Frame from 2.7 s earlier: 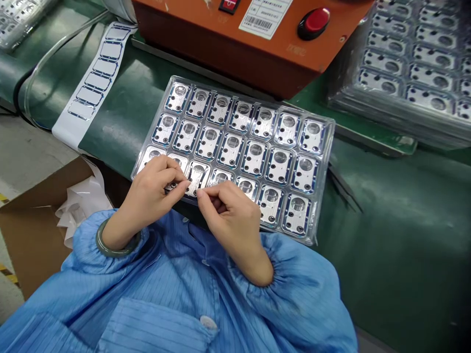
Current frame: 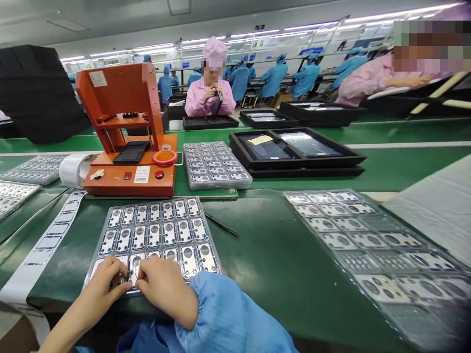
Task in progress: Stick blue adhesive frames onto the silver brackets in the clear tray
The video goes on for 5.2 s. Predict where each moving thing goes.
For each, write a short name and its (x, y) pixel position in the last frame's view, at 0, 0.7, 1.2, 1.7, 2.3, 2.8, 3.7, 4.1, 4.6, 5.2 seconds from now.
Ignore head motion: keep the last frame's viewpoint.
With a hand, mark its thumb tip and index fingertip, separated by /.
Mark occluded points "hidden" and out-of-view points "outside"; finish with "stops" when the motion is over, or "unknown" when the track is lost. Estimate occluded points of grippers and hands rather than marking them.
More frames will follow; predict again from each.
silver bracket: (136, 270) (136, 270) (137, 266) (135, 258) (146, 252) (150, 254) (146, 260) (143, 263) (141, 265) (137, 268)
blue adhesive frame: (135, 270) (134, 269) (135, 266) (135, 259) (146, 253) (150, 254) (146, 260) (143, 263) (141, 265) (138, 268)
left hand: (130, 279)/(126, 279) (127, 276)/(124, 277) (124, 278)/(120, 276) (127, 275)/(121, 270) (139, 271)/(138, 261) (142, 268)/(133, 244) (135, 262)/(141, 255) (133, 263)/(138, 266) (129, 259)/(139, 261) (125, 260)/(137, 266)
right hand: (141, 279)/(141, 282) (137, 279)/(140, 278) (136, 281)/(137, 280) (145, 276)/(139, 275) (158, 266)/(154, 266) (159, 265)/(156, 266) (155, 270)/(153, 271) (153, 274)/(150, 276) (151, 276)/(148, 278) (149, 279)/(147, 281)

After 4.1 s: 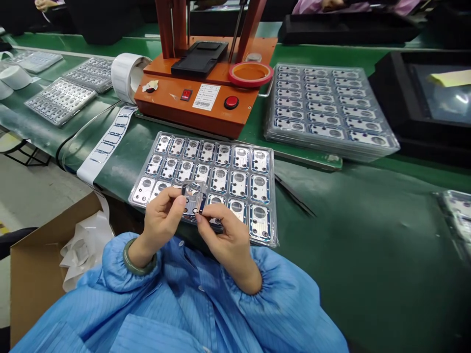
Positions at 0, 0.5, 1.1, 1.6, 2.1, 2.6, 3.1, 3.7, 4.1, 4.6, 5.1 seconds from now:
silver bracket: (193, 201) (191, 202) (187, 204) (186, 204) (185, 205) (183, 205) (194, 211) (201, 220) (204, 225) (200, 222) (194, 228)
blue adhesive frame: (193, 201) (191, 202) (187, 204) (187, 204) (186, 205) (184, 205) (195, 211) (201, 220) (204, 225) (200, 222) (194, 228)
left hand: (183, 197)/(187, 202) (180, 192)/(188, 197) (176, 192)/(185, 201) (169, 195)/(185, 198) (174, 194)/(183, 200) (170, 192)/(180, 201) (183, 196)/(191, 207) (193, 204)/(200, 216) (195, 208)/(204, 221) (191, 204)/(198, 220) (199, 206)/(193, 219)
right hand: (201, 215)/(200, 216) (199, 216)/(197, 218) (197, 218)/(195, 219) (195, 219)/(193, 221) (200, 223)/(194, 217) (200, 218)/(194, 221) (202, 215)/(202, 228) (211, 212)/(208, 224) (216, 212)/(211, 227) (208, 216)/(211, 228) (198, 220)/(205, 233)

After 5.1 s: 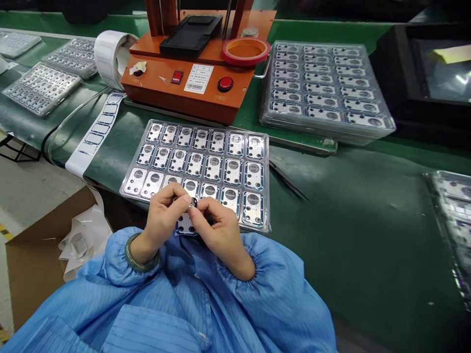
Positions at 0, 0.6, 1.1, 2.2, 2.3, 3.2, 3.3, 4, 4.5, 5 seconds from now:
silver bracket: (188, 217) (190, 217) (184, 204) (172, 189) stops
blue adhesive frame: (188, 217) (190, 217) (184, 204) (172, 189) stops
blue adhesive frame: (88, 148) (88, 148) (88, 148) (88, 148) (88, 148) (88, 148) (88, 148) (76, 190) (67, 190) (65, 191)
white backing strip with blue frames: (97, 133) (97, 133) (97, 133) (97, 133) (97, 133) (97, 133) (98, 136) (100, 144) stops
left hand: (191, 195)/(186, 207) (187, 194)/(187, 207) (171, 183)/(172, 194) (172, 178)/(168, 170) (171, 177)/(168, 173) unknown
right hand: (191, 209)/(198, 221) (193, 208)/(201, 221) (196, 203)/(195, 215) (191, 206)/(183, 203) (191, 206)/(183, 203) (187, 203)/(185, 199) stops

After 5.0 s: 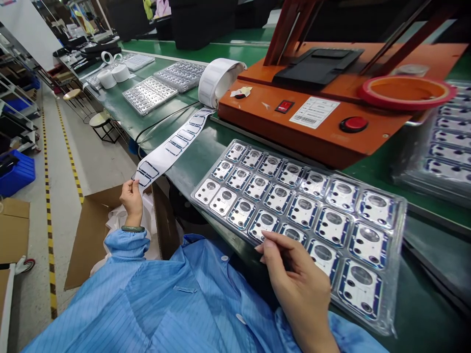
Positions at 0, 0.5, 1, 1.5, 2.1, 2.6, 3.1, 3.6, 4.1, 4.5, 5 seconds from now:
blue adhesive frame: (144, 177) (144, 181) (187, 185) (265, 223) (269, 231) (238, 209) (225, 199) stops
white backing strip with blue frames: (176, 145) (176, 145) (186, 139) stops
left hand: (136, 181)/(134, 182) (136, 184)/(135, 181) (176, 191)/(172, 183) (253, 223)/(258, 209) (231, 211)/(239, 195) (224, 208)/(221, 212) (215, 200)/(213, 201) stops
right hand: (266, 242)/(262, 234) (266, 242)/(261, 234) (265, 243)/(260, 234) (288, 244)/(280, 235) (281, 241)/(273, 246) (251, 220)/(247, 225) (231, 207)/(227, 212) (227, 209)/(224, 215) (227, 208)/(224, 216) (226, 208)/(223, 213) (230, 212)/(225, 216)

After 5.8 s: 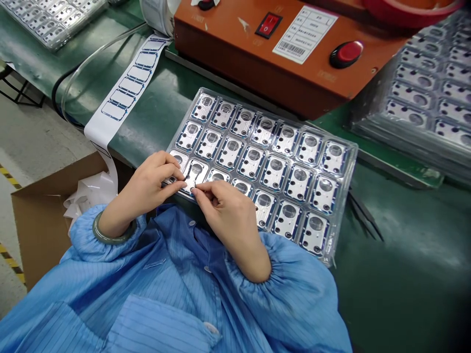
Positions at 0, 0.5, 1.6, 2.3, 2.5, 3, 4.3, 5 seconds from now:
silver bracket: (195, 176) (195, 176) (228, 178) (230, 183) (231, 188) (225, 191) (211, 199) (209, 200)
blue adhesive frame: (194, 176) (195, 176) (226, 177) (227, 181) (228, 187) (222, 190) (209, 197) (207, 199)
left hand: (183, 182)/(182, 181) (181, 181)/(180, 181) (185, 181)/(188, 160) (211, 198)/(216, 189) (214, 201)/(216, 194) (211, 187)/(210, 190) (201, 184)/(208, 187) (193, 182)/(208, 187)
right hand: (198, 189)/(196, 193) (195, 190)/(197, 192) (225, 201)/(231, 194) (226, 204)/(233, 198) (226, 206)/(233, 203) (223, 211)/(228, 205) (214, 215)/(216, 215) (215, 217)/(215, 216)

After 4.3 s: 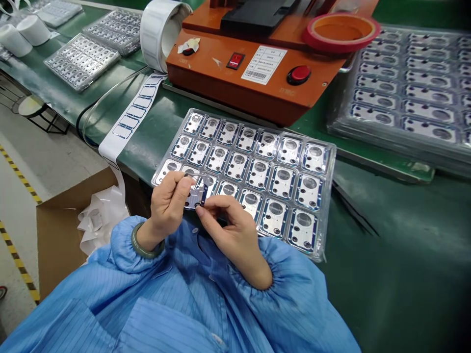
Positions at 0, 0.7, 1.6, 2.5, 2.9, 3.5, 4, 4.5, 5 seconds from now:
silver bracket: (194, 192) (193, 193) (201, 199) (219, 215) (222, 220) (228, 226) (231, 229) (230, 233) (225, 229)
blue adhesive frame: (194, 192) (193, 193) (201, 199) (219, 215) (222, 220) (228, 226) (231, 229) (230, 233) (225, 229)
left hand: (185, 180)/(193, 185) (179, 179)/(194, 185) (189, 185)/(201, 192) (209, 196)/(219, 209) (214, 203)/(222, 214) (223, 208)/(233, 218) (227, 208)/(232, 221) (227, 211)/(226, 227) (221, 204)/(225, 224)
right hand: (200, 209)/(201, 207) (201, 209)/(200, 208) (239, 219)/(232, 198) (240, 208)/(228, 216) (239, 206)/(233, 215) (245, 207)/(238, 219) (242, 206)/(236, 218) (234, 205)/(234, 218) (238, 206)/(233, 219)

